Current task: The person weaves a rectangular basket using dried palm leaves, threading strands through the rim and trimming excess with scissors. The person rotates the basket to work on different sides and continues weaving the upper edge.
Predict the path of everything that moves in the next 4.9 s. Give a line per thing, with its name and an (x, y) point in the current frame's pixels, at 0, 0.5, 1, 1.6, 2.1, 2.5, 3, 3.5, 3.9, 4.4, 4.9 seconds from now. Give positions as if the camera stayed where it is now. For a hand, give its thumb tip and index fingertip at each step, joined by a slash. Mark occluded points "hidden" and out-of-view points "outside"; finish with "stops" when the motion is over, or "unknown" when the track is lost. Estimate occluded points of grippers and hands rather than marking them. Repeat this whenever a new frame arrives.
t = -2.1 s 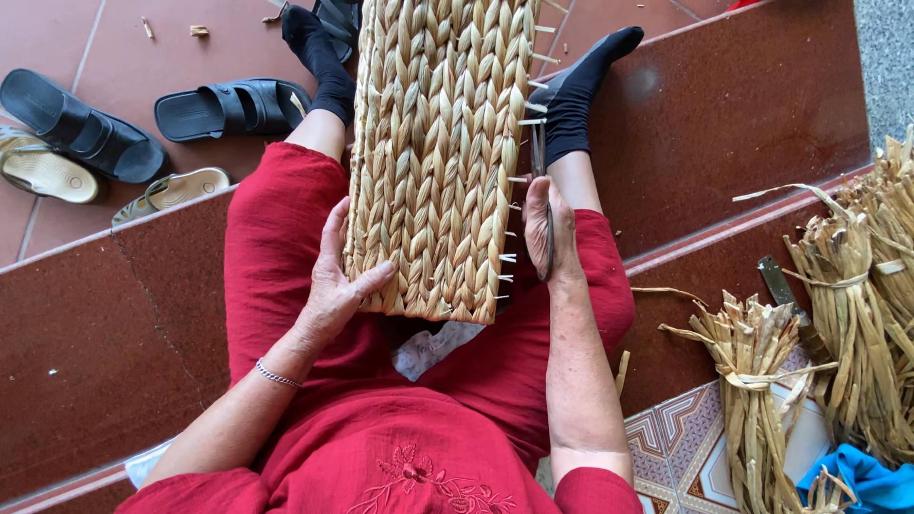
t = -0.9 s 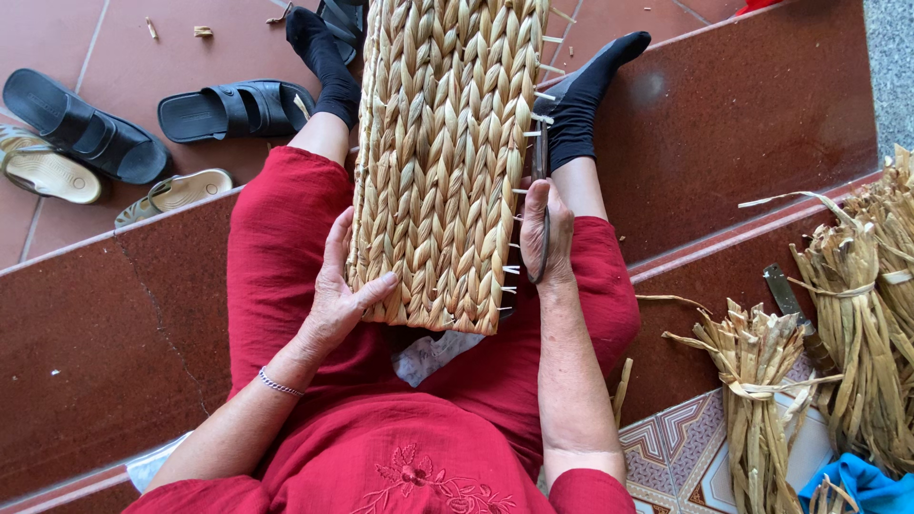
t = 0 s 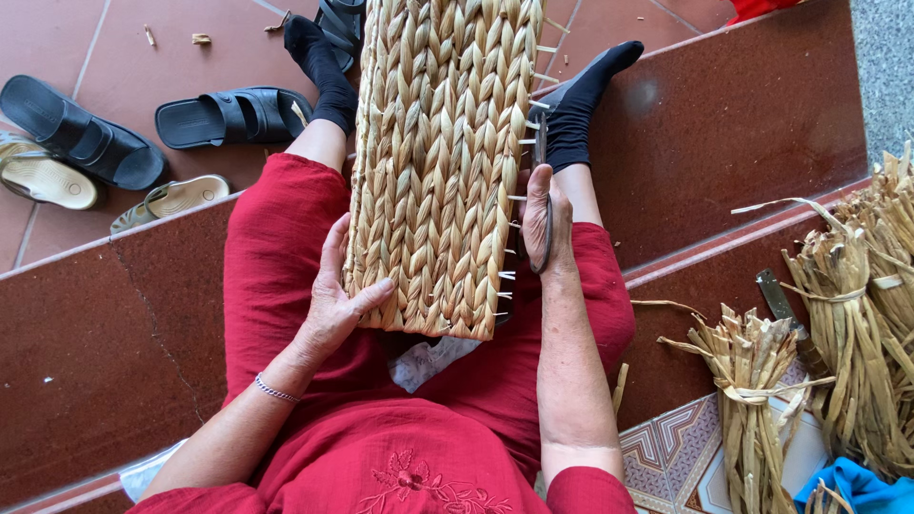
dark metal scissors: (543, 183) (548, 181) (546, 165) (547, 163) (547, 142) (545, 142) (548, 129) (546, 119) (553, 117) (559, 89) (556, 89)
right hand: (546, 168)/(519, 192) (552, 173)/(522, 188) (544, 150)/(527, 172) (547, 152)/(525, 165) (545, 124)/(525, 140) (537, 125)/(528, 136) (553, 108)/(525, 106) (542, 95)/(524, 99) (563, 90)/(521, 87) (563, 61)/(531, 94) (558, 57)/(527, 70)

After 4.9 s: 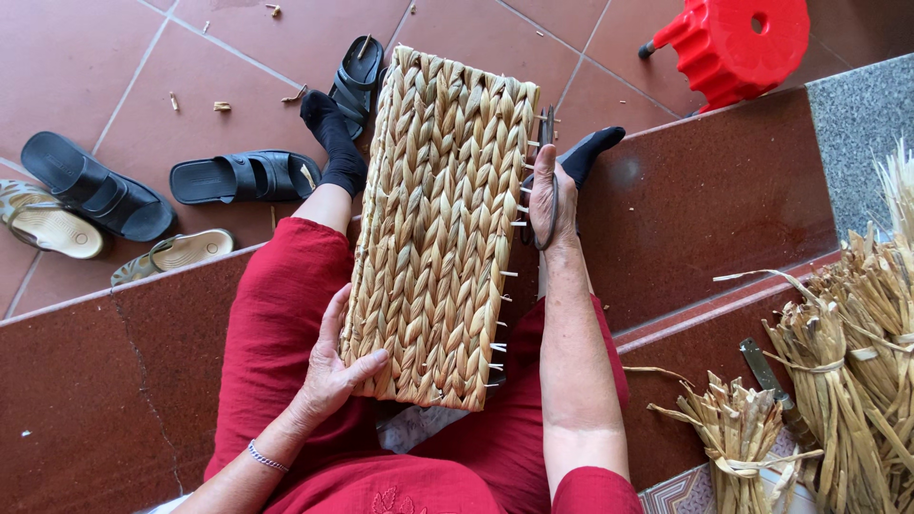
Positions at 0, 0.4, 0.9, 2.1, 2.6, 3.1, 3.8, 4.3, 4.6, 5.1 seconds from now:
rectangular woven basket: (438, 228) (444, 226) (458, 211) hidden (373, 234) (427, 269) (427, 174) (417, 215) (406, 225) (399, 238)
dark metal scissors: (548, 167) (558, 170) (673, 308) (614, 455) (614, 455) hidden hidden hidden hidden hidden
left hand: (389, 350)/(351, 276) (395, 348)/(357, 271) (392, 305)/(375, 254) unknown
right hand: (550, 142)/(521, 147) (575, 135)/(537, 156) (742, 319)/(666, 279) (451, 426)/(430, 381) (423, 442)/(433, 386) (550, 367)/(604, 299) (703, 292)/(699, 232) (634, 268)/(594, 237) (627, 275)/(561, 251) (698, 383)/(684, 381)

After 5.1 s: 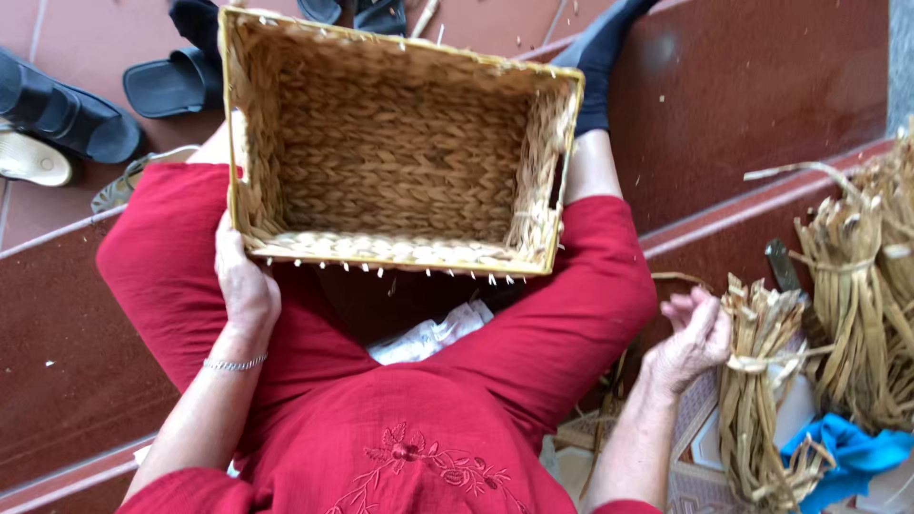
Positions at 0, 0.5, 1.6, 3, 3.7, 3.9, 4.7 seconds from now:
rectangular woven basket: (397, 146) (398, 151) (396, 161) (402, 172) stops
dark metal scissors: hidden hidden (576, 314) (577, 287) (580, 288) (576, 285) (575, 297)
left hand: (224, 205)/(234, 167) (313, 246)/(306, 215) (556, 240)/(544, 247) (551, 220)/(542, 222) (546, 217)/(541, 228) (546, 217)/(540, 229) (514, 244)/(514, 238)
right hand: (716, 287)/(700, 285) (609, 351)/(627, 346) (595, 290)/(551, 316) (589, 250)/(551, 284) (586, 247)/(555, 286) (577, 244)/(552, 283) (555, 319)/(575, 285)

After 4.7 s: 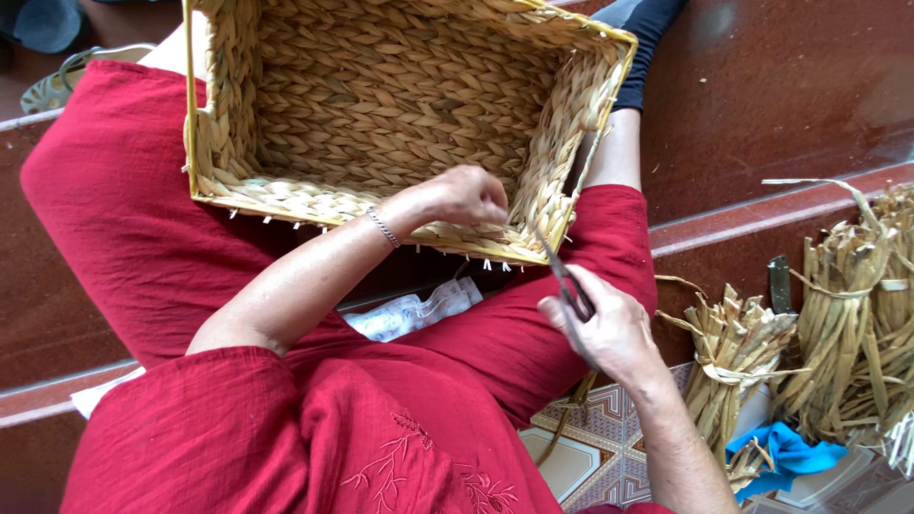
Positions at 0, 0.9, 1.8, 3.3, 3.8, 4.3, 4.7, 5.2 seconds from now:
rectangular woven basket: (400, 117) (406, 123) (409, 122) (429, 121) (406, 131) (399, 128) (411, 122) (432, 98)
dark metal scissors: (566, 286) (523, 278) (516, 275) (622, 254) (619, 230) (591, 212) (623, 226) (669, 355)
right hand: (542, 307)/(567, 272) (506, 308)/(524, 247) (498, 296)/(510, 244) (638, 268)/(626, 230) (612, 232)/(614, 218) (598, 217)/(591, 199) (631, 232)/(622, 208) (669, 331)/(686, 332)

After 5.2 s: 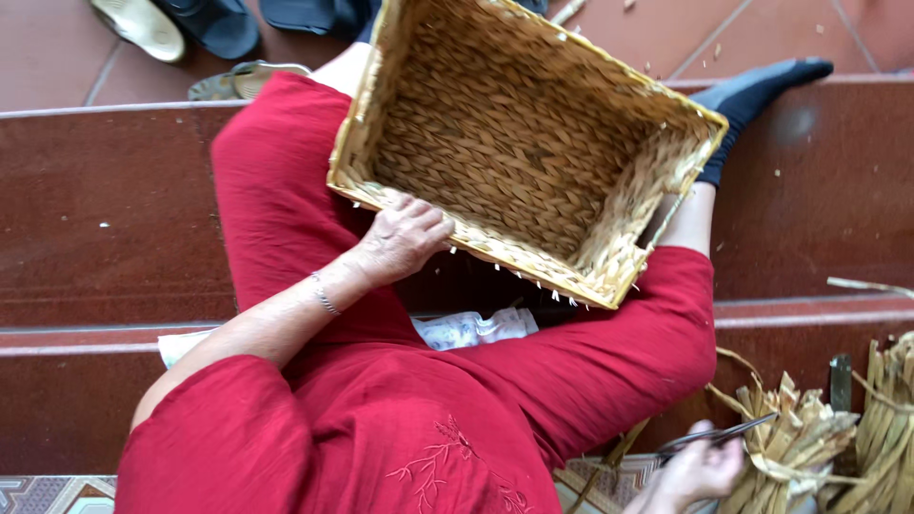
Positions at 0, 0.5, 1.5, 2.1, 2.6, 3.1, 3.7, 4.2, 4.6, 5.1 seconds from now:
rectangular woven basket: (517, 146) (525, 116) (497, 175) (486, 164) (485, 162) (486, 164) (485, 164) (491, 167) stops
dark metal scissors: (711, 435) (645, 425) hidden (683, 479) stops
left hand: (452, 245)/(449, 231) (465, 199)/(455, 193) (480, 183)/(483, 161) (595, 215)/(659, 195) (565, 230)/(622, 200) (562, 229)/(617, 200) (562, 230)/(614, 202) (554, 208)/(585, 184) (536, 224)/(589, 189) (536, 216)/(570, 171)
right hand: (709, 415)/(727, 420) (626, 395)/(674, 408) (681, 298)/(712, 289) (655, 238)/(668, 221) (650, 241)/(660, 212) (630, 240)/(646, 213) (627, 233)/(639, 209) (613, 241)/(623, 211) (605, 238)/(609, 208) (602, 229)/(611, 200)

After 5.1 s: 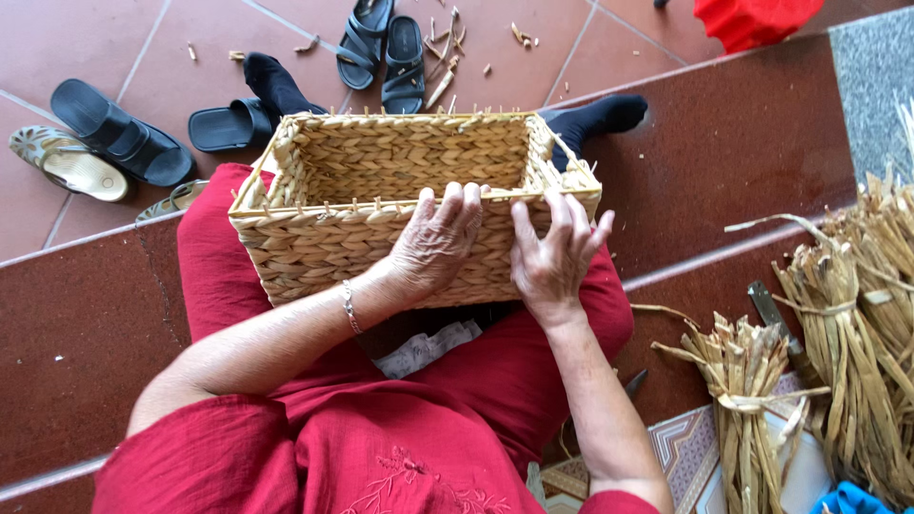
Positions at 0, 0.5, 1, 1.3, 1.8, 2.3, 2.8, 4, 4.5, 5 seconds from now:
rectangular woven basket: (414, 206) (414, 207) (413, 207) (416, 205) (428, 205) (427, 207) (428, 206) (438, 201) (438, 202) (445, 200)
left hand: (461, 237)/(474, 191) (460, 242)/(476, 197) (465, 241)/(481, 195) (453, 249)/(474, 206) (421, 235)/(444, 200) (449, 239)/(471, 195) (456, 243)/(462, 199) (403, 237)/(419, 199) (385, 254)/(401, 212) (374, 239)/(392, 209)
right hand: (519, 233)/(513, 204) (508, 240)/(502, 203) (517, 237)/(502, 198) (516, 242)/(504, 200) (483, 242)/(477, 210) (501, 243)/(485, 210) (493, 245)/(481, 205) (446, 238)/(427, 211) stops

